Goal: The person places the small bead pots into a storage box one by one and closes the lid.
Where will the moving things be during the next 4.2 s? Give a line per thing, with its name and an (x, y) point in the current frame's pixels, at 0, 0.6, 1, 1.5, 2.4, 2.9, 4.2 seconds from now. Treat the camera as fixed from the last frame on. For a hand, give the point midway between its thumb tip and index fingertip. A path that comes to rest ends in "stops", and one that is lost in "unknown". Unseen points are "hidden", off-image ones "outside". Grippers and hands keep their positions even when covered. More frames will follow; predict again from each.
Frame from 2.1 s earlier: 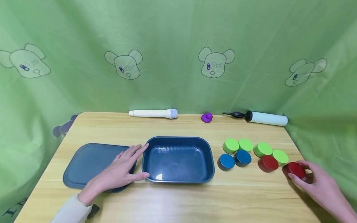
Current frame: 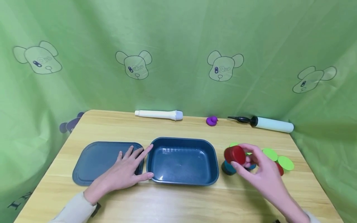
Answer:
red bead pot: (235, 155) (190, 151) (180, 153) (174, 155) (163, 151) stops
right hand: (242, 154) (198, 150) (187, 151) (182, 154) (177, 155) (177, 154) (251, 155)

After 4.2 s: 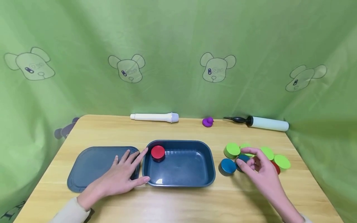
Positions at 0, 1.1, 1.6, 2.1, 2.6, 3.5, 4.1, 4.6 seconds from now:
red bead pot: (276, 168) (269, 168) (267, 170) (257, 168) (256, 168) (258, 162) (224, 154) (203, 152)
right hand: (246, 154) (277, 166) (275, 167) (271, 170) (263, 167) (264, 159) (230, 153) (210, 151)

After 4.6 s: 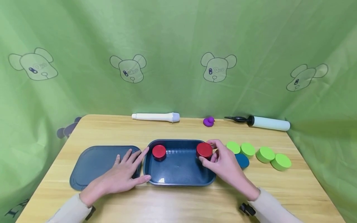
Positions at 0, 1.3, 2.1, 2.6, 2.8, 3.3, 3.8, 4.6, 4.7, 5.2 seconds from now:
red bead pot: (204, 151) (173, 153) stops
blue bead pot: (242, 161) (242, 161) (242, 161) (242, 161) (242, 161) (242, 161) (241, 161) (245, 160) (246, 159) (240, 154)
right hand: (211, 151) (183, 152) (195, 146) (220, 148) (228, 149) (246, 154) (247, 159) (252, 160) (253, 159) (246, 153)

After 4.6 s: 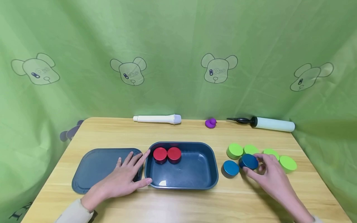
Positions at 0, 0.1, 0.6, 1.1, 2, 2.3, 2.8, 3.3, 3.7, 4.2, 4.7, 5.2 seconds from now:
blue bead pot: (248, 162) (249, 162) (242, 157) (227, 155) (194, 153) (189, 155) stops
right hand: (255, 162) (256, 161) (249, 155) (234, 153) (202, 152) (198, 153) (197, 155) (198, 154) (200, 152) (214, 152) (235, 158) (236, 166)

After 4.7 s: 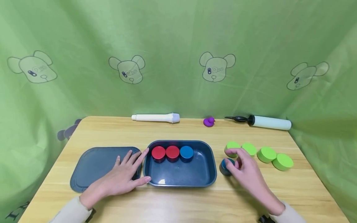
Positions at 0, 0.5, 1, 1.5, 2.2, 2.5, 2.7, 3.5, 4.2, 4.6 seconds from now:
blue bead pot: (226, 167) (229, 167) (230, 166) (229, 160) (219, 152) (211, 150) (206, 151) (201, 158) (200, 155) (200, 155)
right hand: (233, 156) (235, 164) (236, 165) (236, 158) (225, 151) (217, 149) (213, 150) (208, 156) (210, 157) (216, 151)

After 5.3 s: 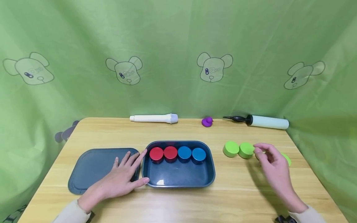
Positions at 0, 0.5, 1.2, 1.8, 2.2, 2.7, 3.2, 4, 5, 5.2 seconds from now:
lime green bead pot: (287, 160) (287, 160) (281, 161) (285, 159) (280, 151) (243, 149) (209, 156) (172, 167) (153, 169) (153, 169)
right hand: (263, 147) (285, 150) (288, 155) (293, 156) (287, 150) (251, 148) (217, 154) (180, 166) (166, 169) (166, 168)

